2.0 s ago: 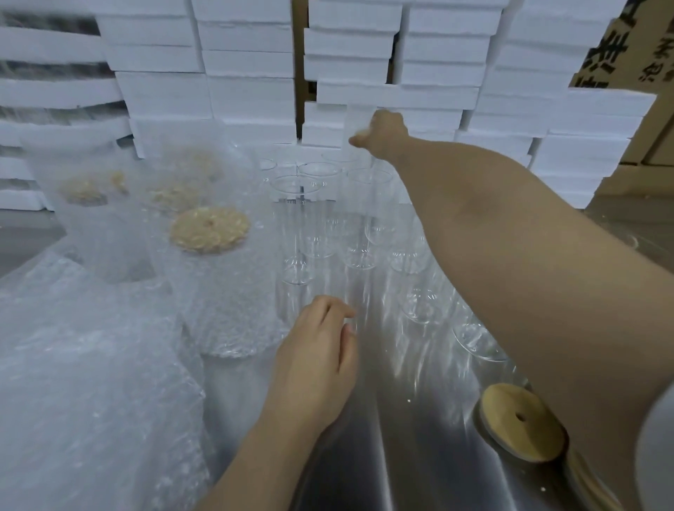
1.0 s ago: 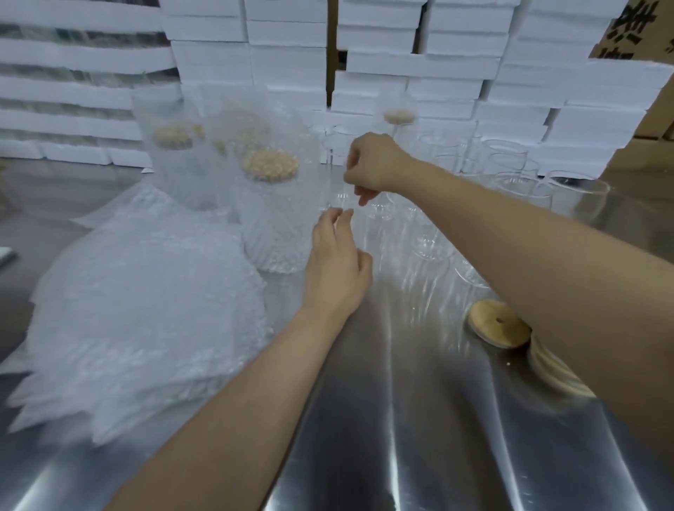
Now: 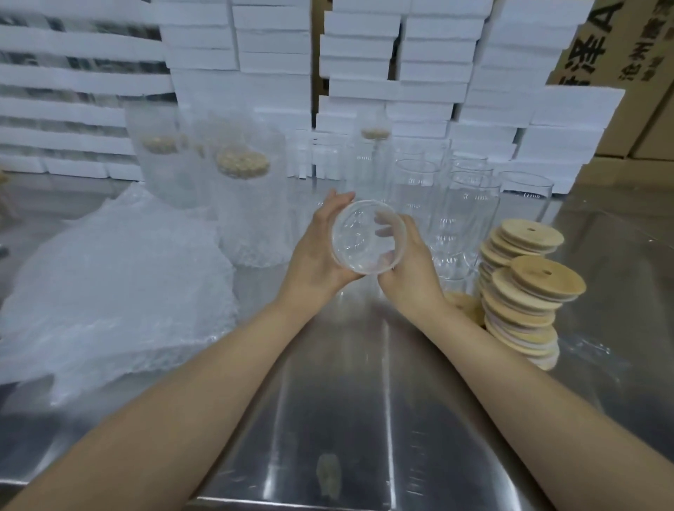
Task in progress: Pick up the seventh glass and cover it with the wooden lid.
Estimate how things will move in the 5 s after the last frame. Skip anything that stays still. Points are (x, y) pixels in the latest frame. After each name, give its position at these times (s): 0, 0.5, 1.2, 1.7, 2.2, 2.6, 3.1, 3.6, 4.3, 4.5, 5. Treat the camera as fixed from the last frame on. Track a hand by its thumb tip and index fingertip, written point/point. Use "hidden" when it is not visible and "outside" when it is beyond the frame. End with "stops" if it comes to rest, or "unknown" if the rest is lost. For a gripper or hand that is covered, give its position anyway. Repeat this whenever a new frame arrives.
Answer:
clear drinking glass: (366, 236) (364, 232) (350, 221) (348, 217) (347, 217) (372, 214) (361, 220) (349, 224) (321, 226) (313, 226) (311, 222)
round wooden lid with hole: (463, 307) (463, 307) (463, 307) (463, 307) (463, 307) (463, 307) (463, 307) (463, 307) (365, 271) (366, 273) (382, 227)
left hand: (385, 265)/(354, 196) (387, 261)/(346, 192) (316, 203)/(380, 223) (336, 202)/(340, 203) (359, 223)/(322, 193) (335, 212)/(346, 213) (347, 213)/(366, 228) (373, 242)/(328, 208) (351, 231)/(297, 206) (343, 225)/(289, 207) (334, 219)/(288, 208)
right hand: (382, 254)/(372, 209) (381, 255)/(374, 207) (389, 237)/(370, 210) (396, 223)/(366, 231) (377, 222)/(366, 224) (406, 207)/(367, 226) (377, 232)/(340, 255) (380, 236)/(363, 228) (357, 286)/(365, 273) (347, 284)/(364, 269) (397, 207)/(367, 220)

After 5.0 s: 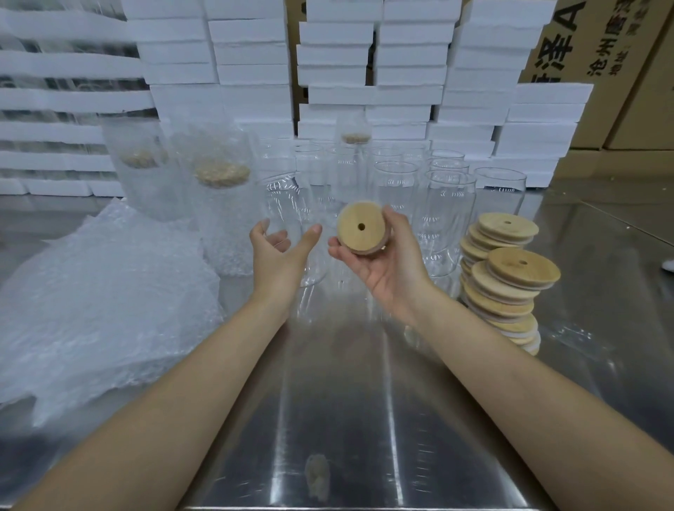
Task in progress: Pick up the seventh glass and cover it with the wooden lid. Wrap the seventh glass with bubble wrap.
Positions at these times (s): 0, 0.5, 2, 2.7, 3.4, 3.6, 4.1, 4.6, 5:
clear drinking glass: (294, 228) (300, 227) (344, 245) (362, 236) (354, 238) (363, 236) (387, 229) (401, 219) (394, 212)
round wooden lid with hole: (362, 228) (353, 221) (352, 190) (363, 186) (355, 189) (362, 189) (397, 181) (432, 176) (444, 180)
bubble wrap pouch: (108, 297) (108, 297) (108, 297) (108, 297) (233, 296) (278, 294) (276, 308) (288, 298) (292, 298)
left hand: (316, 223)/(270, 215) (319, 233)/(280, 215) (368, 269)/(334, 218) (245, 225)/(244, 223) (262, 221)/(272, 207) (308, 259)/(313, 244) (353, 294)/(334, 293) (322, 268)/(327, 280) (326, 265)/(323, 283)
right hand: (376, 207)/(348, 223) (373, 201)/(332, 214) (347, 214)/(341, 186) (341, 246)/(390, 182) (333, 249)/(381, 180) (338, 248)/(396, 179) (354, 233)/(441, 179) (368, 219)/(460, 177) (369, 215)/(456, 188)

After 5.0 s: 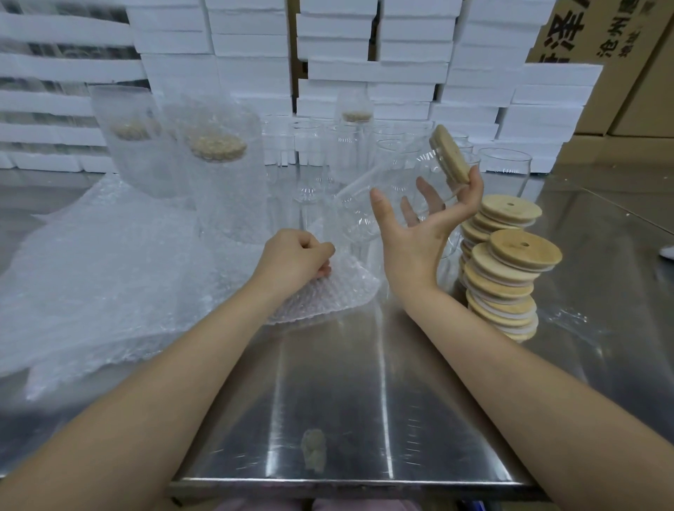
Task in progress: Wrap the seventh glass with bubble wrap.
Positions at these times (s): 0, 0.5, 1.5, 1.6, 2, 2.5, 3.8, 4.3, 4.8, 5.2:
clear drinking glass: (396, 191) (370, 211) (343, 217) (355, 207) (363, 185) (334, 199) (337, 196) (328, 203) (330, 220) (328, 222)
round wooden lid with hole: (450, 156) (419, 173) (377, 178) (393, 170) (429, 155) (378, 185) (358, 167) (328, 150) (328, 166) (328, 167)
bubble wrap pouch: (290, 276) (291, 281) (292, 254) (310, 243) (316, 207) (314, 209) (329, 200) (331, 196) (337, 207) (330, 207)
left hand: (324, 245)/(321, 263) (309, 245)/(316, 251) (358, 233)/(330, 150) (372, 246)/(323, 146) (338, 241)/(317, 176) (325, 241)/(306, 180) (361, 236)/(298, 150) (351, 224)/(304, 177) (318, 224)/(321, 192) (289, 178)/(296, 178)
right hand: (370, 192)/(460, 166) (355, 203)/(431, 177) (316, 225)/(387, 188) (328, 217)/(404, 181) (348, 188)/(432, 169) (344, 202)/(394, 198) (372, 189)/(362, 202) (361, 189)/(351, 190) (358, 201)/(386, 193) (323, 236)/(347, 198)

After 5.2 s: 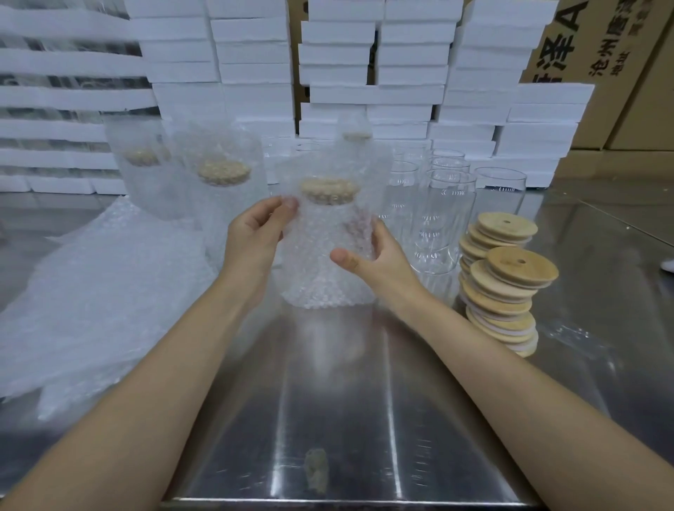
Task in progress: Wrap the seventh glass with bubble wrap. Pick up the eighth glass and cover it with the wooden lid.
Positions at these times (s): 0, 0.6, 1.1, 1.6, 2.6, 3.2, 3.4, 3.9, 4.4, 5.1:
clear drinking glass: (330, 241) (330, 242) (329, 240) (325, 237) (352, 248) (340, 78) (324, 59) (295, 103) (293, 156) (298, 161)
round wooden lid with hole: (329, 190) (328, 188) (328, 189) (320, 185) (387, 186) (350, 31) (331, 45) (296, 72) (289, 126) (295, 132)
bubble wrap pouch: (330, 230) (333, 228) (331, 229) (329, 223) (349, 254) (336, 83) (322, 66) (293, 103) (292, 154) (297, 158)
left hand: (292, 201)/(298, 200) (281, 273)/(294, 273) (270, 214)/(281, 224) (347, 250)/(319, 218) (323, 219)/(347, 235) (314, 226)/(327, 235) (316, 218)/(328, 231) (318, 220)/(328, 231) (319, 223)/(326, 234) (318, 225)/(326, 236)
right hand: (325, 256)/(348, 217) (386, 219)/(355, 222) (390, 211)/(366, 212) (383, 226)/(379, 219) (371, 173)/(377, 183) (339, 31)/(368, 4) (321, 19)/(331, 17) (294, 78)/(301, 66) (285, 134)/(296, 128) (280, 139)/(270, 146)

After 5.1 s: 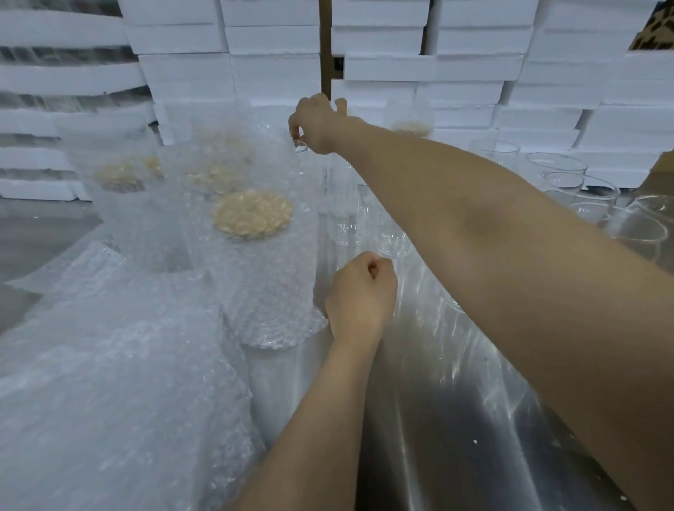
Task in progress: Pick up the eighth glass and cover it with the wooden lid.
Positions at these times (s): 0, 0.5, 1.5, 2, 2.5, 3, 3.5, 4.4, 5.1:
clear drinking glass: (299, 181) (337, 225) hidden hidden hidden hidden hidden hidden hidden
left hand: (374, 266)/(382, 278) (374, 262)/(379, 276) (419, 304)/(451, 300) (425, 302)/(481, 302) (452, 311)/(456, 287) (472, 331)/(435, 291) (432, 297)/(423, 267) (361, 296)/(442, 329) (469, 345)/(408, 286)

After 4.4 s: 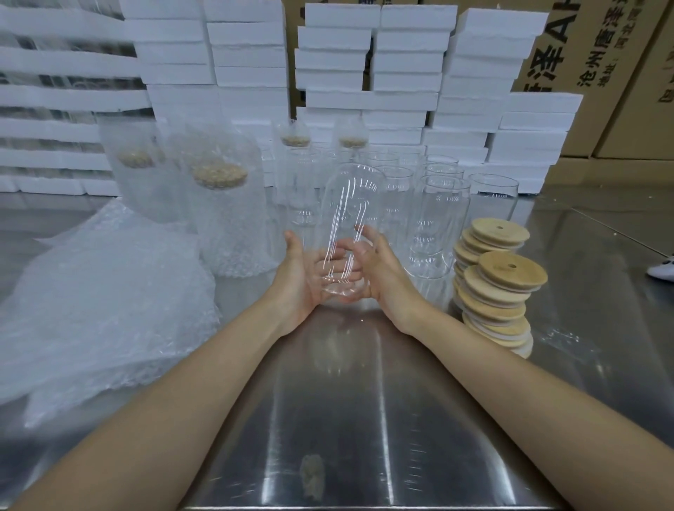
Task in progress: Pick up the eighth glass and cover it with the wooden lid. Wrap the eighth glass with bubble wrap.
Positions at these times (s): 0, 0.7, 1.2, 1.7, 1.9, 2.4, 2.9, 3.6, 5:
clear drinking glass: (348, 230) (340, 238) (323, 227) (332, 234) (332, 236) (309, 231) (362, 245) (365, 254) (369, 249)
round wooden lid with hole: (500, 231) (500, 231) (496, 227) (492, 223) (441, 190) (371, 236) (404, 184) (364, 198) (377, 195)
bubble wrap pouch: (108, 297) (108, 297) (108, 297) (108, 297) (108, 297) (108, 297) (108, 297) (108, 297) (285, 289)
left hand: (290, 228)/(346, 254) (355, 255)/(325, 228) (339, 241)/(309, 222) (345, 244)/(315, 227) (346, 245)/(316, 227) (328, 233)/(293, 229) (379, 269)/(345, 233) (386, 278)/(355, 241) (316, 258)/(291, 250)
right hand: (347, 242)/(351, 225) (325, 280)/(361, 215) (463, 213)/(477, 199) (471, 221)/(472, 217) (432, 192)/(431, 184) (383, 229)/(364, 232) (402, 195)/(408, 180) (355, 220)/(347, 195) (347, 248)/(380, 191)

